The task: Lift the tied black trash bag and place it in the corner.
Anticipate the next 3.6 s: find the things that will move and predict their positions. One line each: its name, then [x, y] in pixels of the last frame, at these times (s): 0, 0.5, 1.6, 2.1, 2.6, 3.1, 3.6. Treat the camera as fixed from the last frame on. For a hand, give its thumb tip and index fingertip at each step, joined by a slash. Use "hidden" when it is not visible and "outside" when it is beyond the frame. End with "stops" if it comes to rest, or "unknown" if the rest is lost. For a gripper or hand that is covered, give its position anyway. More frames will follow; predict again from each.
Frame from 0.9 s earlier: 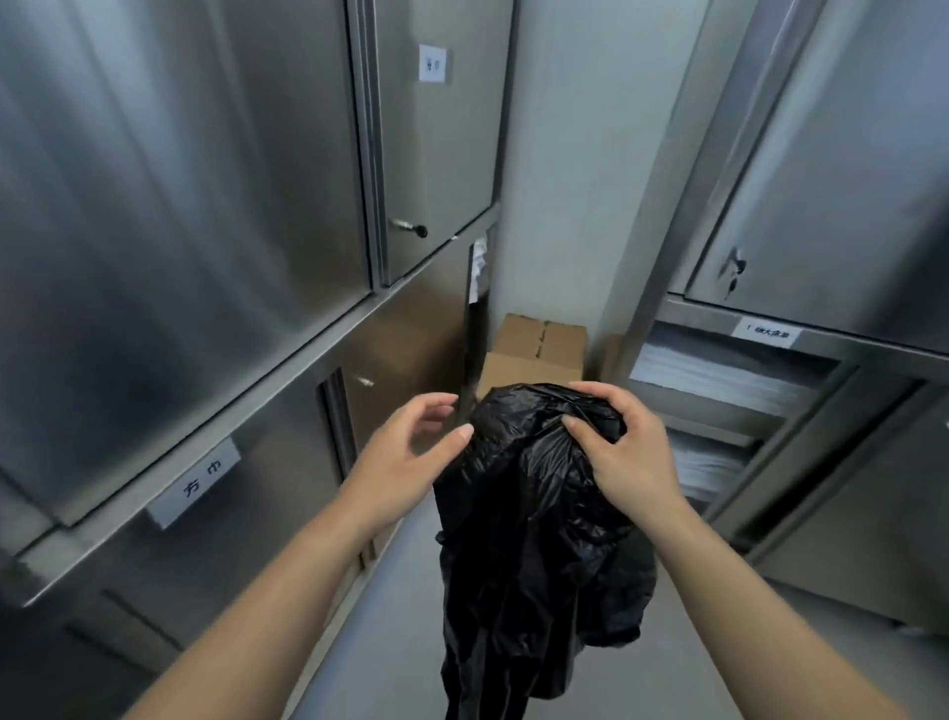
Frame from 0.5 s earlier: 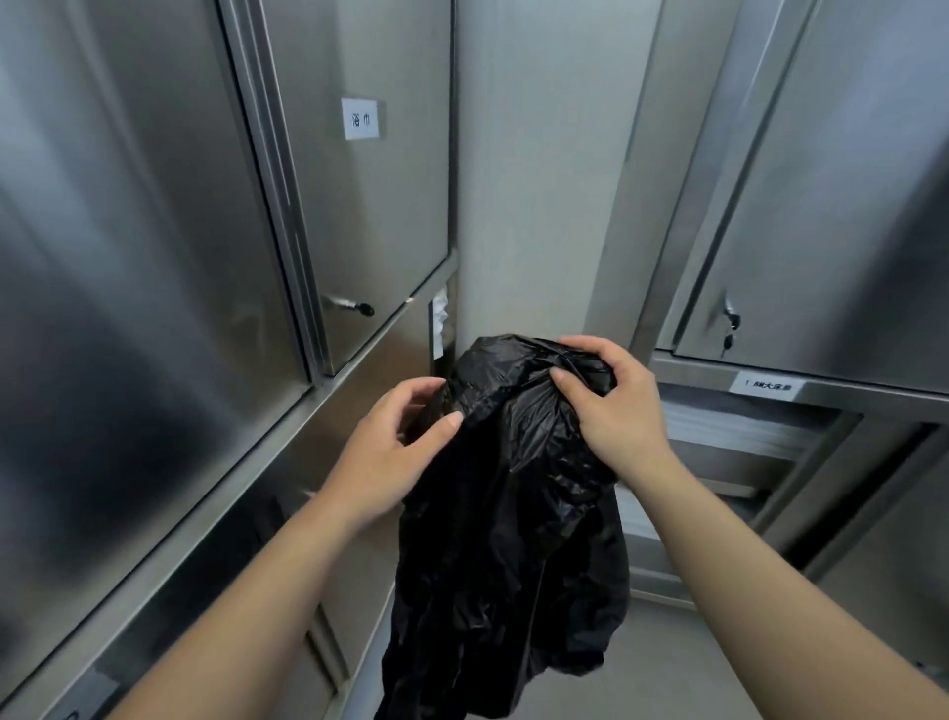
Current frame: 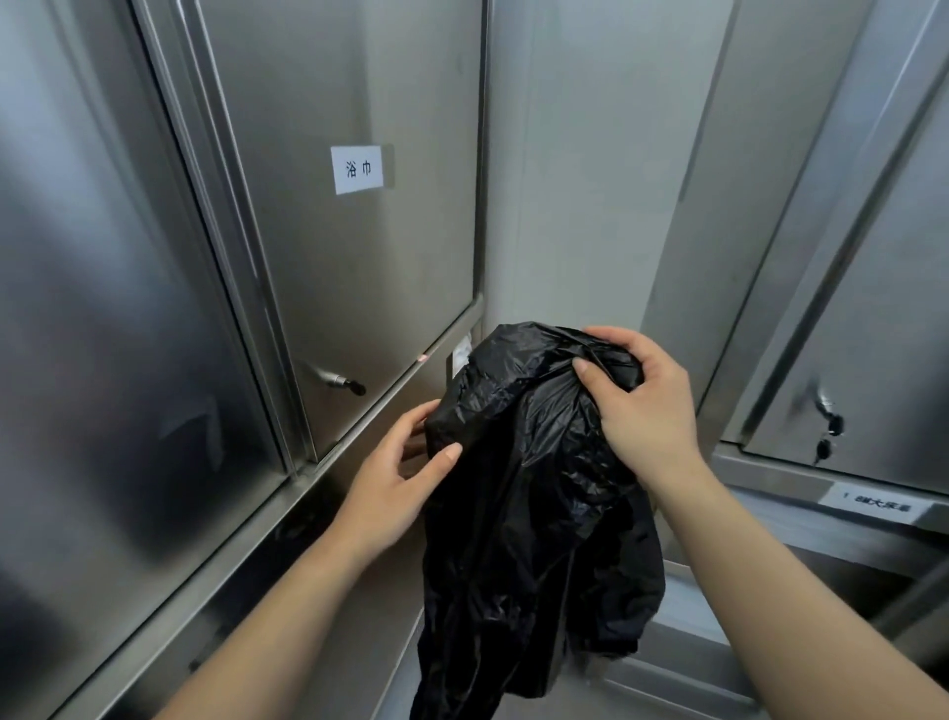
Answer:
black plastic trash bag: [534, 505] [554, 440] [533, 388] [568, 285] [578, 254] [575, 278] [555, 331]
left hand: [460, 446]/[448, 399] [478, 457]/[464, 416] [442, 361]/[445, 352] [477, 208]/[484, 203] [518, 185]/[527, 179] [535, 209]/[541, 207] [525, 295]/[529, 288]
right hand: [574, 358]/[579, 334] [595, 296]/[599, 277] [623, 235]/[630, 217] [654, 123]/[664, 105] [634, 130]/[641, 113] [631, 175]/[636, 161] [608, 268]/[611, 257]

